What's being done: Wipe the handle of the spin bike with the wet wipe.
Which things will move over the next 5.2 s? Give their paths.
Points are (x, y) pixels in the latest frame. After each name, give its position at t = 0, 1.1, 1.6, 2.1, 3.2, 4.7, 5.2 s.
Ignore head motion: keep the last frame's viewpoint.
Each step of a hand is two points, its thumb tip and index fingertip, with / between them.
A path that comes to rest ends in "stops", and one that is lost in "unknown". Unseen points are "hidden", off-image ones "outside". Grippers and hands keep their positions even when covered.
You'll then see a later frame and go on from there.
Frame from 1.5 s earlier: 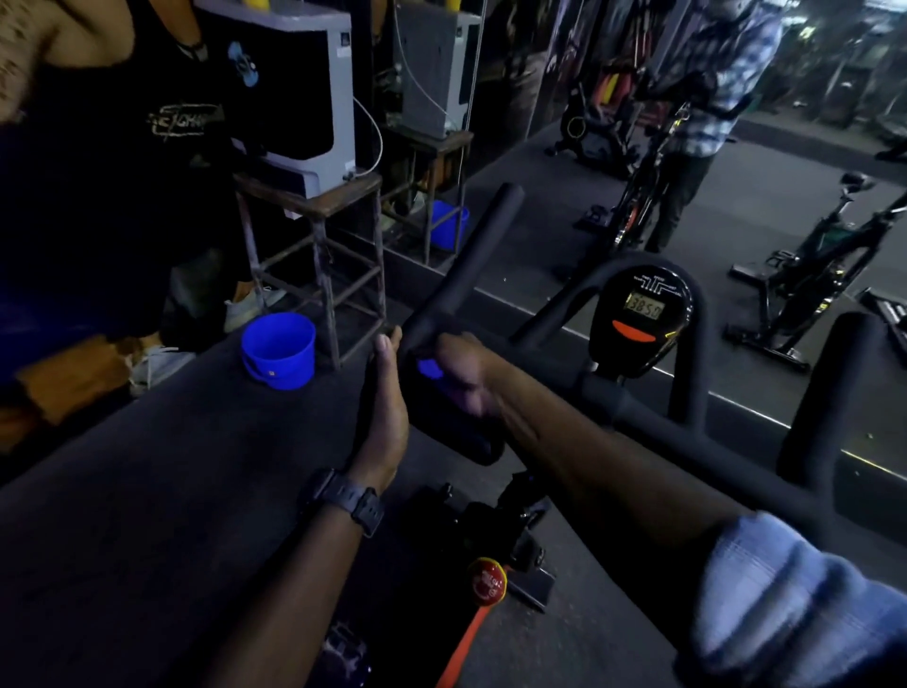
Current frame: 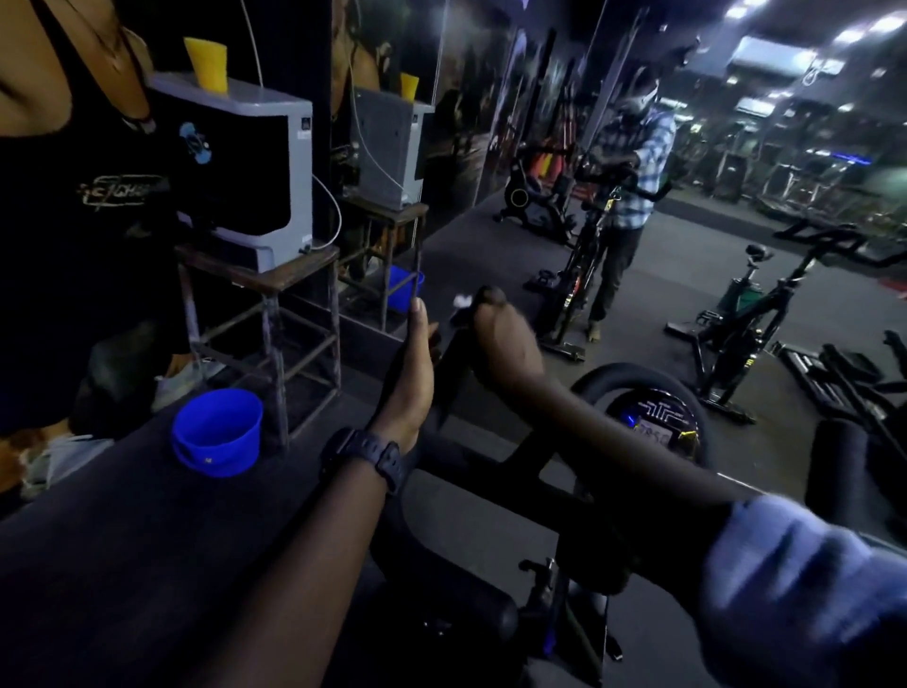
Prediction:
white wet wipe: (462, 302) (507, 295) hidden hidden hidden hidden hidden
left hand: (415, 297)/(457, 319) (407, 322)/(446, 329) (417, 314)/(457, 328) (405, 316)/(452, 334) (582, 580)/(557, 561) unknown
right hand: (463, 322)/(464, 321) (497, 300)/(491, 297) (451, 414)/(451, 417) (505, 311)/(500, 311) (579, 595)/(567, 581) unknown

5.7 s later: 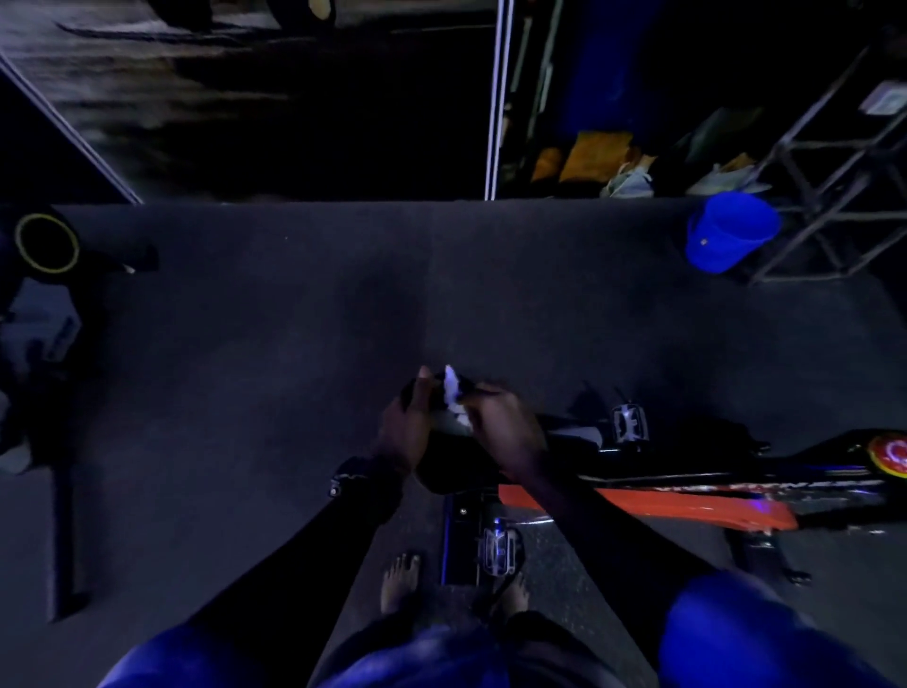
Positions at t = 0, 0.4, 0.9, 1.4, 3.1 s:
white wet wipe: (455, 394) (456, 382) (452, 375) (459, 369) (580, 402)
left hand: (432, 367)/(451, 389) (415, 347)/(451, 374) (430, 341)/(441, 340) (437, 343)/(466, 362) (451, 366)/(474, 393)
right hand: (463, 412)/(454, 400) (470, 413)/(463, 398) (464, 394)/(462, 397) (466, 392)/(459, 379) (581, 429)/(585, 415)

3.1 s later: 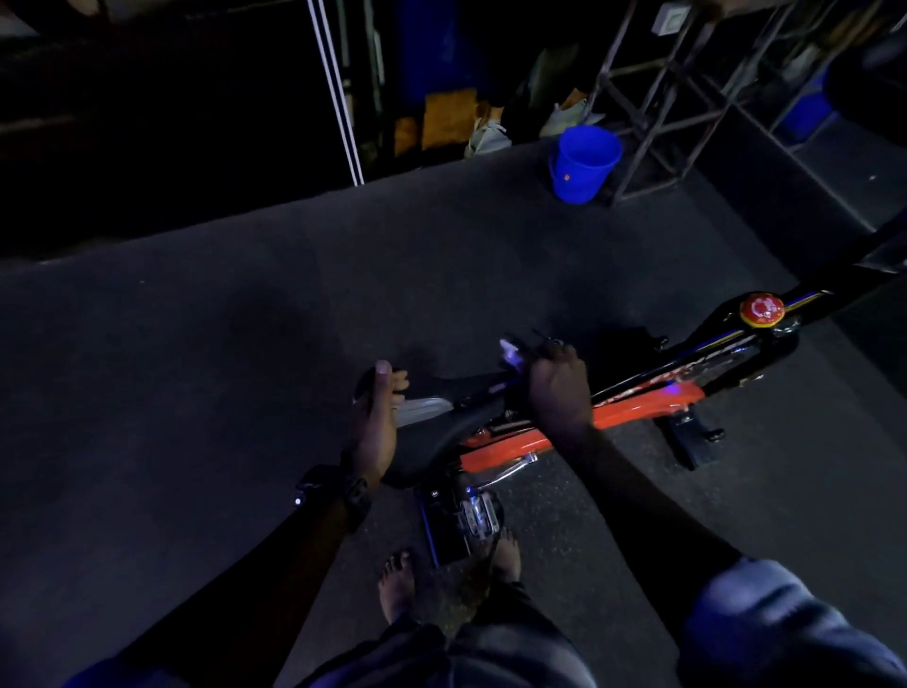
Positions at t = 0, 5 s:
white wet wipe: (510, 353) (381, 396)
right hand: (519, 377)/(518, 363) (399, 414)/(394, 420)

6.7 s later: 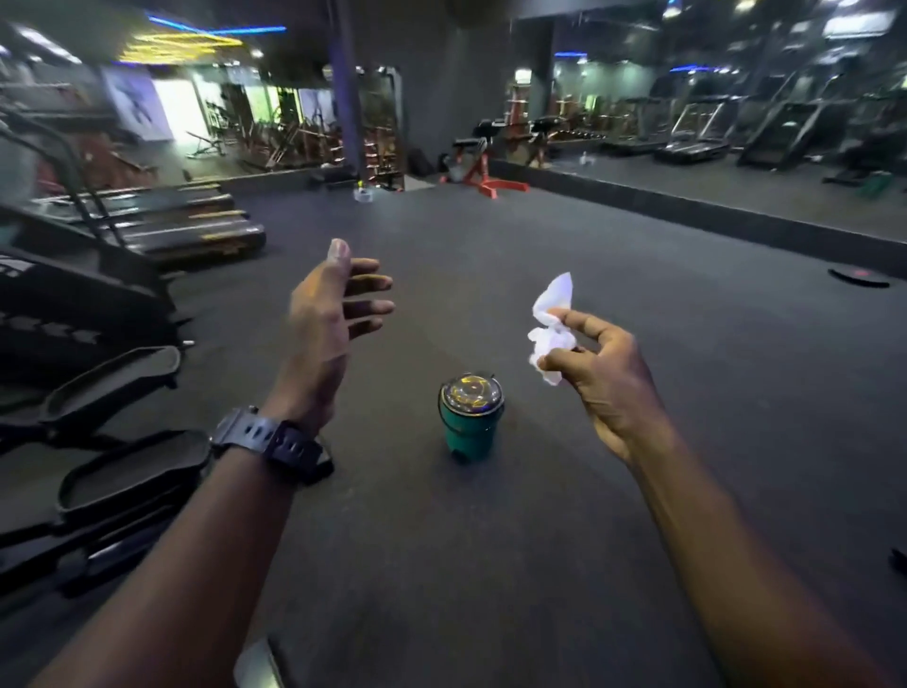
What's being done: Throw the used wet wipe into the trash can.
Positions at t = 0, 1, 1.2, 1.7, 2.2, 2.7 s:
white wet wipe: (551, 332) (472, 226) (469, 217) stops
left hand: (337, 243)/(382, 269) (392, 171)/(409, 189) (397, 166)/(413, 182) (417, 169)/(432, 183) (425, 166)/(440, 182) (430, 168)/(446, 183)
right hand: (541, 363)/(544, 315) (468, 237)/(472, 222) (465, 226)/(469, 214) stops

